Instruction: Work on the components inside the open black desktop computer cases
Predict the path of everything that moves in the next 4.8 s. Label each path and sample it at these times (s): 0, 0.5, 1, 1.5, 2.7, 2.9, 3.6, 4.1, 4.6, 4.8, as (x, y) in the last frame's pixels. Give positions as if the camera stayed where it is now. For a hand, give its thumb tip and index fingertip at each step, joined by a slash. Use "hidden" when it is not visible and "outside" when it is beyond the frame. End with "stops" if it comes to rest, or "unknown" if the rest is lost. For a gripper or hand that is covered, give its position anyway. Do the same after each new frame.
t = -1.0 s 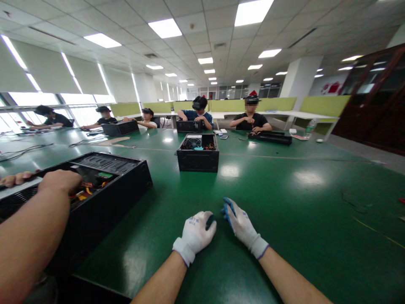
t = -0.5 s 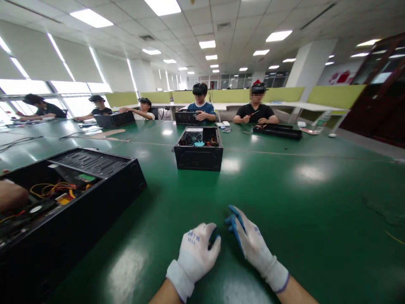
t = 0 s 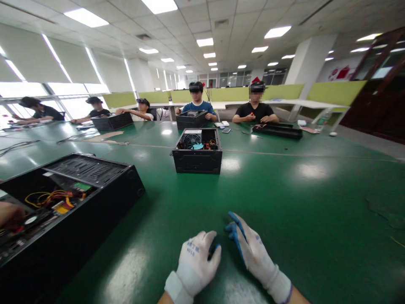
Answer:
black computer case with green motherboard: (197, 151) (197, 151) (197, 151) (197, 151) (197, 151) (197, 151) (197, 151) (197, 151) (197, 151) (198, 186)
left hand: (216, 246)/(217, 235) (218, 247)/(217, 236) (216, 246)/(216, 234) (217, 245)/(216, 233) (221, 248)/(215, 234) (221, 248)/(216, 235) (221, 248)/(217, 235) (221, 248)/(218, 236) (222, 250)/(218, 236) (223, 254)/(221, 239)
right hand: (235, 233)/(231, 215) (236, 229)/(229, 216) (236, 229)/(229, 216) (235, 228)/(229, 216) (234, 229)/(229, 215) (234, 229)/(228, 216) (234, 228)/(229, 215) (234, 229)/(229, 215) (235, 234)/(234, 211) (227, 208)/(227, 188)

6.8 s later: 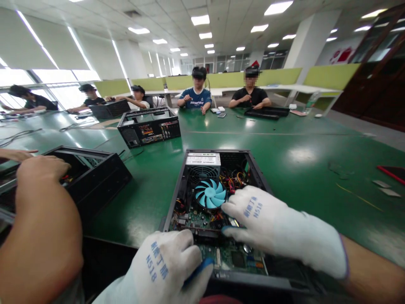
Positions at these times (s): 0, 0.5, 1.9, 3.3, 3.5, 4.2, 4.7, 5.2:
teal CPU cooler fan: (211, 194) (210, 195) (235, 172) (237, 170) (233, 170) (234, 173) (233, 170) (233, 169)
left hand: (208, 259)/(192, 272) (205, 257)/(192, 270) (204, 257)/(193, 269) (202, 258)/(192, 267) (203, 258)/(193, 266) (202, 253)/(207, 248) (211, 202)/(215, 191) (209, 208)/(216, 194)

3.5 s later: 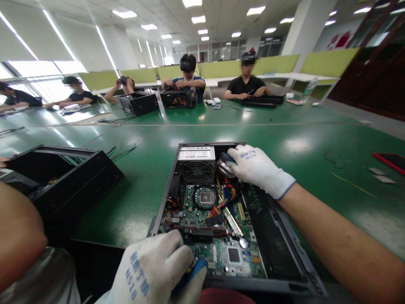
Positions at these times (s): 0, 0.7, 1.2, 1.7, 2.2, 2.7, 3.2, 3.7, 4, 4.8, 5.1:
black computer case with green motherboard: (223, 220) (224, 220) (218, 219) (218, 219) (218, 219) (218, 219) (218, 219) (218, 219) (218, 219) (216, 218) (203, 217)
teal CPU cooler fan: (228, 163) (229, 166) (227, 163) (224, 163) (222, 163) (221, 164) (220, 164) (218, 164) (221, 165) (25, 154) (25, 154)
left hand: (196, 260)/(185, 270) (194, 255)/(200, 250) (205, 198)/(210, 186) (205, 204)/(211, 189) (203, 198)/(206, 194) (208, 202)/(209, 192) (207, 201)/(211, 192) (207, 205)/(209, 194) (208, 210)/(208, 192) (209, 215)/(200, 220) (176, 244)/(179, 237)
right hand: (226, 162)/(230, 159) (226, 172)/(234, 166) (226, 166)/(235, 161) (228, 166)/(234, 163) (227, 167)/(234, 164) (227, 167)/(234, 164) (226, 166)/(233, 163) (227, 168)/(234, 164) (226, 167)/(234, 164) (259, 194)/(250, 170) (240, 183)/(233, 167)

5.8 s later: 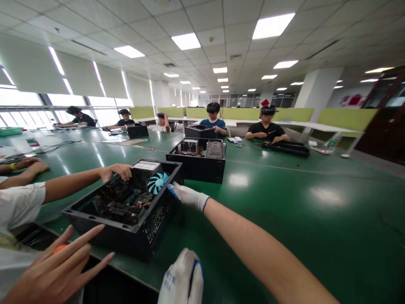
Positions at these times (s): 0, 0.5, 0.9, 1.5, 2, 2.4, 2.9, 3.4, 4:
black computer case with green motherboard: (127, 207) (109, 190) stops
large black computer case with blue motherboard: (197, 160) (196, 160) (198, 163) (219, 184) (248, 209) (265, 230) (284, 248) (284, 246) (292, 249)
left hand: (89, 257)/(109, 247) (117, 193)/(139, 176) (139, 201)/(151, 197) (157, 237)/(159, 245) (162, 240)/(166, 235) (181, 240)/(184, 251) (255, 292)/(248, 301) (259, 296)/outside (263, 270)/(253, 279)
right hand: (166, 196)/(165, 190) (203, 165)/(207, 158) (209, 165)/(211, 160) (247, 196)/(246, 189) (304, 255)/(294, 236) (346, 297)/(329, 263) unknown

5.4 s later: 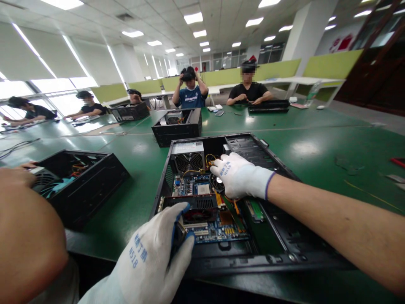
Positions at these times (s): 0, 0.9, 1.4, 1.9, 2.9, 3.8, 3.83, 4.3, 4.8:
left hand: (188, 236)/(186, 205) (204, 187)/(205, 177) (202, 196)/(204, 186) (204, 191)/(203, 186) (203, 194)/(204, 186) (206, 195)/(205, 182) (206, 193)/(205, 180) (210, 173)/(202, 179) (197, 262)/(208, 250)
right hand: (224, 188)/(218, 175) (225, 190)/(221, 177) (225, 189)/(222, 178) (224, 189)/(222, 179) (225, 189)/(221, 178) (225, 190)/(221, 178) (225, 190)/(220, 178) (221, 188)/(220, 174) (292, 181)/(280, 177)

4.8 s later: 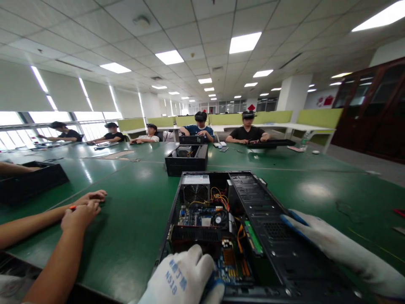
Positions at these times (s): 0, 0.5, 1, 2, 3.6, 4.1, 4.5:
large black computer case with blue motherboard: (231, 238) (201, 237) (135, 220) (84, 200) stops
compact black computer case: (187, 159) (187, 159) (187, 159) (187, 159) (193, 169) (205, 189) (214, 203)
left hand: (204, 291)/(214, 281) (162, 271)/(174, 271) (128, 261)/(137, 238) (172, 208)/(168, 200) (128, 229)/(131, 214) (183, 214)/(182, 201) (196, 214)/(195, 207)
right hand: (286, 219)/(278, 215) (250, 215)/(242, 214) (173, 201)/(179, 205) (198, 221)/(191, 210) (190, 171)/(196, 168) (209, 204)/(217, 200) (224, 229)/(233, 229)

